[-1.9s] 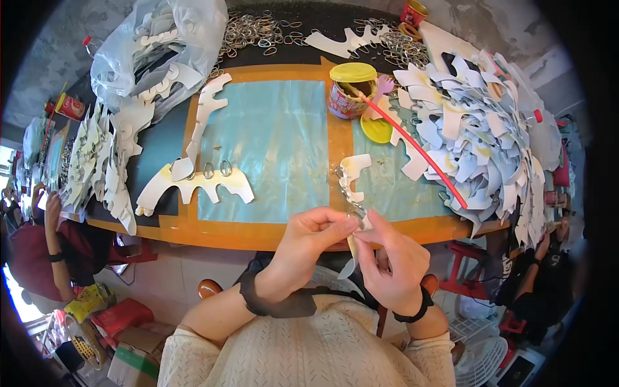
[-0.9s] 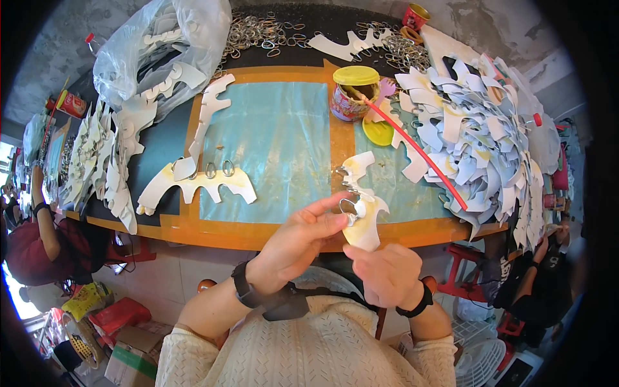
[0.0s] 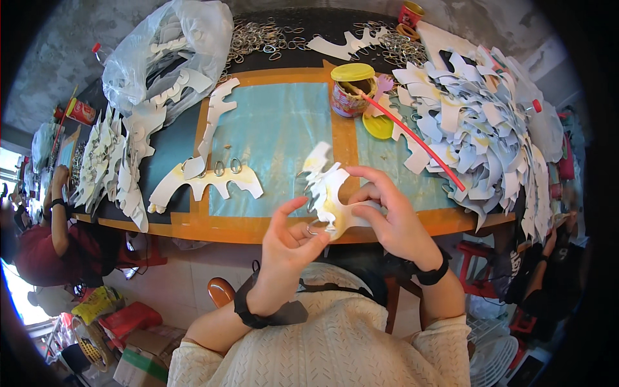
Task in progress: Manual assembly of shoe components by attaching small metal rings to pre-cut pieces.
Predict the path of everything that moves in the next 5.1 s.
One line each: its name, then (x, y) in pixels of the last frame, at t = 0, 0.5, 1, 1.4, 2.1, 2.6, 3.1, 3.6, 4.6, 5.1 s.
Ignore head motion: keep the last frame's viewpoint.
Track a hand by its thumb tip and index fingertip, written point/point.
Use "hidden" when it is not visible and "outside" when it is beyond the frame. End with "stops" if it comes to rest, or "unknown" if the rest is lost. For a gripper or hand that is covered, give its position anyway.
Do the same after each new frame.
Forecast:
white notched shoe piece with four metal rings: (329, 192) (350, 194) (354, 197) (348, 199) (344, 202) (345, 201) (348, 194) stops
left hand: (324, 236)/(302, 199) (345, 214)/(359, 201) (362, 209)/(366, 204) (359, 207)/(362, 201) (362, 195)/(363, 189) (356, 196)/(364, 187) (347, 227)/(369, 200) (335, 218)/(356, 199) (352, 230)/(365, 210) (351, 229)/(372, 216)
right hand: (359, 209)/(352, 171) (385, 178)/(369, 152) (373, 214)/(375, 183) (372, 212)/(374, 184) (382, 208)/(378, 202) (381, 208)/(379, 207) (383, 209)/(379, 205) (396, 207)/(378, 198) (389, 229)/(382, 207) (387, 230)/(382, 206)

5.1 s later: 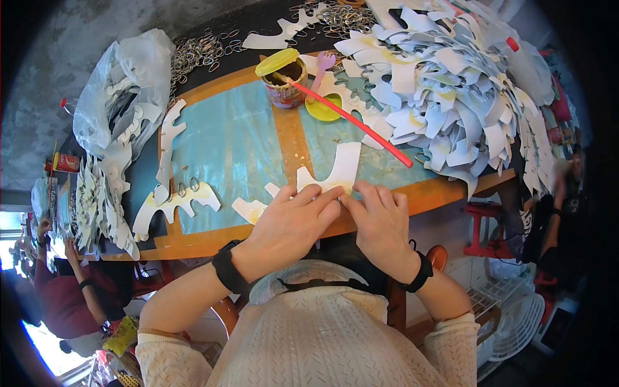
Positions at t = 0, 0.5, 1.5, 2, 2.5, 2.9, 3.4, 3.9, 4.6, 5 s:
white notched shoe piece with four metal rings: (308, 186) (307, 187) (307, 187) (308, 186) (319, 190) (310, 190) (304, 244) (305, 262) (306, 271) (306, 250)
left hand: (317, 223)/(336, 206) (316, 222)/(331, 203) (308, 231)/(324, 210) (311, 227)/(326, 209) (328, 189)/(327, 176) (308, 187)/(299, 182) (294, 256)/(295, 226) (304, 252)/(291, 252) (302, 253)/(293, 257) (247, 225)/(291, 229)
right hand: (360, 216)/(348, 192) (360, 215)/(348, 195) (364, 201)/(344, 190) (370, 195)/(349, 187) (381, 194)/(360, 183) (348, 201)/(340, 181) (321, 218)/(314, 213) (308, 240)/(319, 239) (315, 247)/(325, 252) (323, 227)/(330, 237)

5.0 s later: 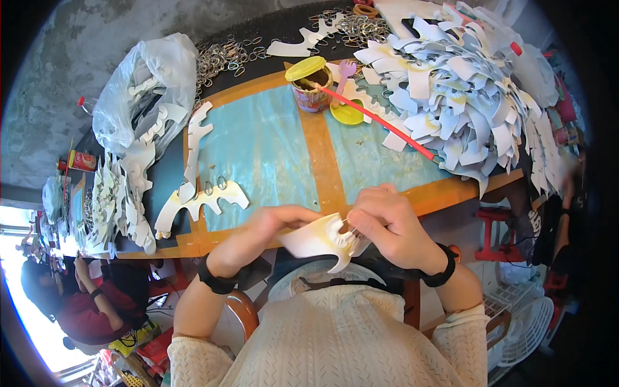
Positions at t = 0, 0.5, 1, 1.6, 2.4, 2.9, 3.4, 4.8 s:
white notched shoe piece with four metal rings: (337, 242) (339, 223) (328, 232) (327, 225) (324, 220) (326, 221) (339, 232) (339, 223)
left hand: (284, 216)/(320, 224) (276, 259)/(332, 202) (320, 224)/(330, 206) (341, 232)/(341, 209) (336, 226)/(337, 203) (330, 215)/(337, 210) (337, 241)/(343, 228) (332, 225)/(340, 215)
right hand: (352, 220)/(358, 231) (358, 198)/(358, 210) (351, 214)/(354, 231) (349, 206)/(361, 219) (353, 201)/(357, 208) (349, 223)/(356, 230) (353, 211)/(364, 225) (360, 205)/(365, 222)

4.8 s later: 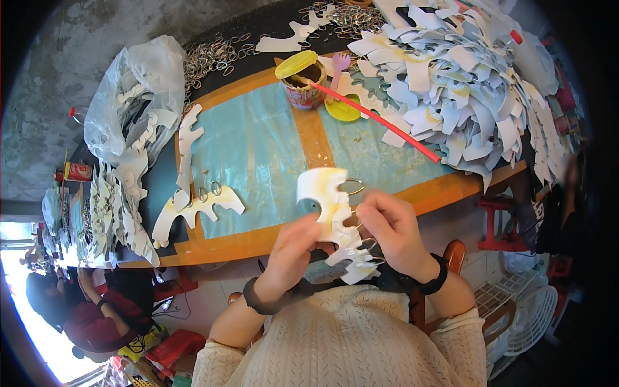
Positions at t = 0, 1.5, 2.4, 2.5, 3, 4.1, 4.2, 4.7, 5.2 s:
white notched shoe piece with four metal rings: (339, 227) (331, 223) (327, 222) (330, 220) (324, 217) (325, 210) (325, 211) (326, 211) (320, 208)
left hand: (331, 230)/(339, 218) (330, 236)/(343, 224) (333, 238)/(339, 227) (330, 234)/(339, 223) (339, 226)/(335, 196) (350, 231)/(340, 235) (348, 232)/(335, 239) (352, 228)/(349, 231) (344, 223)/(347, 225)
right hand: (359, 209)/(366, 225) (354, 220)/(356, 235) (353, 210)/(360, 226) (354, 205)/(360, 222) (351, 191)/(352, 205) (349, 211)/(362, 225) (349, 210)/(361, 227) (349, 212)/(365, 226) (361, 202)/(362, 222)

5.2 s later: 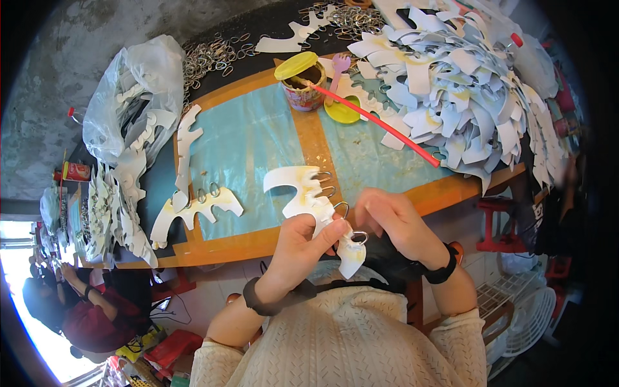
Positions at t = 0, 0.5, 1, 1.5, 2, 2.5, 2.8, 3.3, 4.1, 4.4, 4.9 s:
white notched shoe piece with four metal rings: (319, 210) (321, 218) (316, 215) (330, 213) (328, 212) (335, 211) (336, 215) (335, 219) (337, 214) (344, 208) (339, 201)
left hand: (343, 226)/(346, 227) (354, 237)/(345, 237) (345, 223)/(343, 221) (354, 232)/(352, 225) (357, 236)/(351, 228) (371, 248)/(356, 235) (369, 249)/(358, 233) (368, 251)/(358, 234) (369, 253)/(363, 237) (372, 254)/(365, 236) (360, 233)/(359, 221)
right hand: (361, 205)/(362, 225) (363, 232)/(367, 237) (364, 231)/(372, 236) (366, 227)/(371, 233) (370, 234)/(371, 238) (375, 238)/(381, 216) (376, 237)/(384, 217) (376, 240)/(385, 226) (380, 239)/(384, 230) (378, 243)/(386, 211) (375, 242)/(378, 227)

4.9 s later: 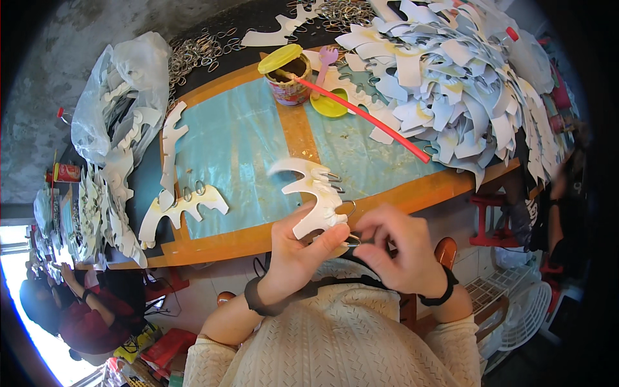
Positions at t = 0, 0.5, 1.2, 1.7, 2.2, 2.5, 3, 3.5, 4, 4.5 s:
white notched shoe piece with four metal rings: (324, 197) (325, 196) (308, 212) (313, 215) (314, 205) (308, 196) stops
left hand: (347, 230)/(345, 219) (335, 219)/(338, 205) (332, 225)/(335, 229) (346, 244)/(341, 223) (343, 230)/(332, 200) (337, 214)/(326, 182) (332, 211)/(329, 184) (341, 232)/(325, 194) (336, 225)/(324, 186) (328, 217)/(324, 184)
right hand: (362, 240)/(365, 224) (356, 223)/(357, 233) (354, 237)/(359, 239) (360, 237)/(371, 242) (361, 236)/(374, 239) (356, 229)/(361, 227) (350, 228)/(346, 223) (353, 228)/(357, 225) (353, 222)/(349, 224) (353, 216)/(351, 226)

